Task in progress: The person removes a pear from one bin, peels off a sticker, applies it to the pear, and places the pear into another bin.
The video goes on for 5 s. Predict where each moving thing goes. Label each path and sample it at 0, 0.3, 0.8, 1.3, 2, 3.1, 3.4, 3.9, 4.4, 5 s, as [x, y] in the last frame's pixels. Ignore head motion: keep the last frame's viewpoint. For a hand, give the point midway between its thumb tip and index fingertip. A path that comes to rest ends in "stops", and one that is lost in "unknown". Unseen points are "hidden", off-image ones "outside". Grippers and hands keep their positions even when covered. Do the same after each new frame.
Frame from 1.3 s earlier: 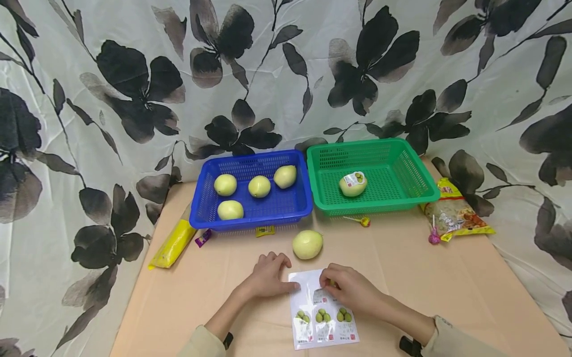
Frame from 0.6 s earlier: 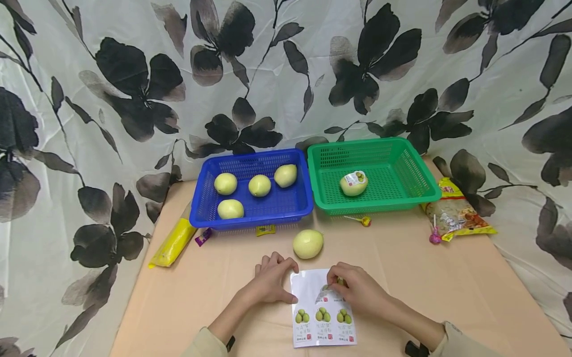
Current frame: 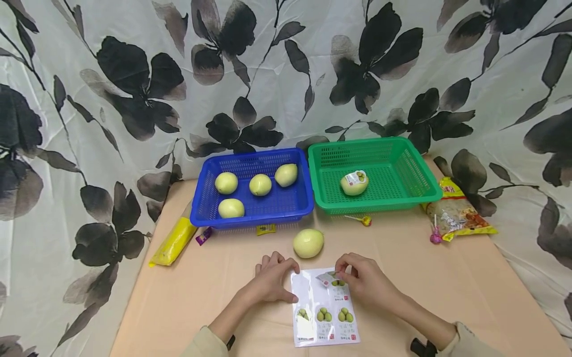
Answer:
pale green pear: [308, 243] [308, 243] [308, 243] [308, 243] [308, 243] [307, 246] [307, 245] [311, 245] [338, 245] [383, 244]
white pear sticker: [328, 279] [322, 265] [309, 240] [308, 237] [308, 238] [307, 238] [307, 239] [310, 239] [341, 239] [387, 238]
left hand: [296, 289] [295, 287] [294, 289] [294, 290] [293, 289] [301, 245] [304, 247] [308, 247] [321, 232] [338, 223]
right hand: [336, 277] [331, 262] [318, 236] [317, 236] [315, 239] [313, 241] [314, 242] [312, 247] [338, 245] [387, 244]

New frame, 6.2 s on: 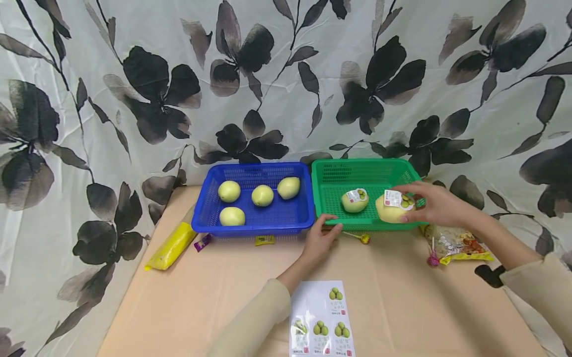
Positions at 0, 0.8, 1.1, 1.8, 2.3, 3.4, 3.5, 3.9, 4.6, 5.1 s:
pale green pear: [393, 207] [388, 188] [385, 194] [376, 202] [377, 201] [379, 201] stops
white pear sticker: [397, 199] [388, 179] [385, 186] [374, 195] [377, 196] [382, 196] stops
left hand: [340, 223] [340, 223] [339, 223] [338, 224] [339, 223] [339, 222] [339, 222] [329, 227] [235, 225] [225, 229]
right hand: [396, 207] [389, 186] [386, 192] [376, 201] [378, 202] [381, 200] [381, 200] [374, 192] [285, 198] [229, 213]

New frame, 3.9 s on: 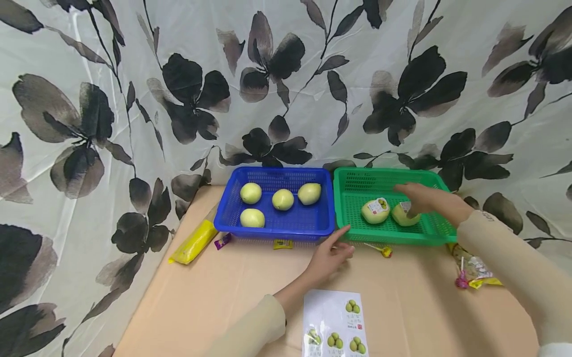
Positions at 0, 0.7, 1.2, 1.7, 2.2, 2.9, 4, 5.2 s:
pale green pear: [252, 219] [252, 219] [252, 219] [253, 219] [256, 218] [263, 214] [319, 257] [333, 272]
left hand: [350, 238] [255, 229] [245, 231] stops
right hand: [400, 204] [306, 205] [250, 216] [242, 221] [244, 221] [255, 217] [317, 261] [332, 276]

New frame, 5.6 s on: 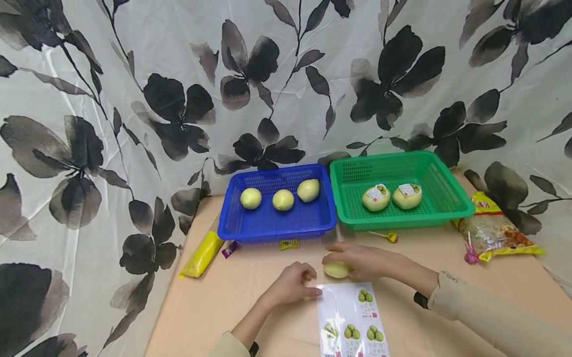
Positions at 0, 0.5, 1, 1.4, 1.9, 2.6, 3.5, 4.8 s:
white pear sticker: [367, 302] [367, 302] [367, 302] [368, 304] [375, 307] [385, 290] [338, 259] [341, 261]
left hand: [316, 289] [319, 294] [324, 295] [324, 300] [325, 299] [324, 301] [323, 274] [333, 268]
right hand: [337, 271] [352, 282] [363, 300] [366, 297] [384, 304] [396, 287] [349, 257] [352, 264]

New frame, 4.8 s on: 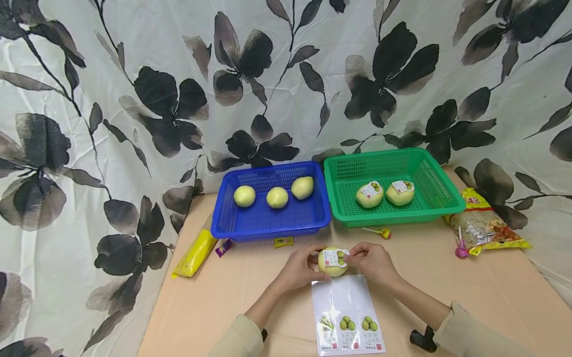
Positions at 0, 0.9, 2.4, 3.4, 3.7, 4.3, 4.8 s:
pale green pear: [333, 262] [334, 262] [392, 259] [373, 191] [364, 198] [349, 206] [349, 207]
white pear sticker: [335, 258] [336, 258] [397, 255] [375, 181] [361, 190] [346, 203] [346, 205]
left hand: [328, 265] [327, 260] [354, 221] stops
right hand: [346, 261] [353, 258] [390, 262] [370, 191] [359, 199] [347, 208] [347, 211]

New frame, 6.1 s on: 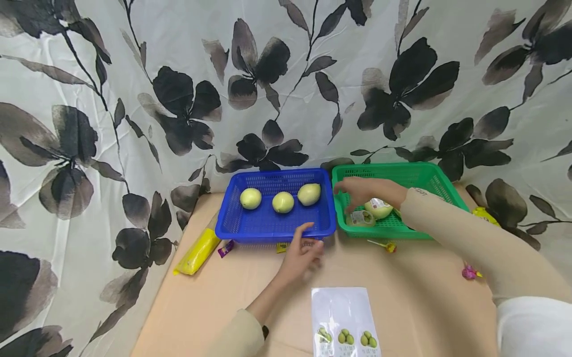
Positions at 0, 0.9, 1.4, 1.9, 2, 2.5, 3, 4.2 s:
pale green pear: [282, 202] [282, 204] [285, 212] [287, 218] [288, 219] [289, 214] [297, 218] [333, 272]
left hand: [315, 234] [259, 238] stops
right hand: [339, 205] [277, 210] [283, 211] [283, 221] [283, 222] [285, 217] [296, 222] [333, 274]

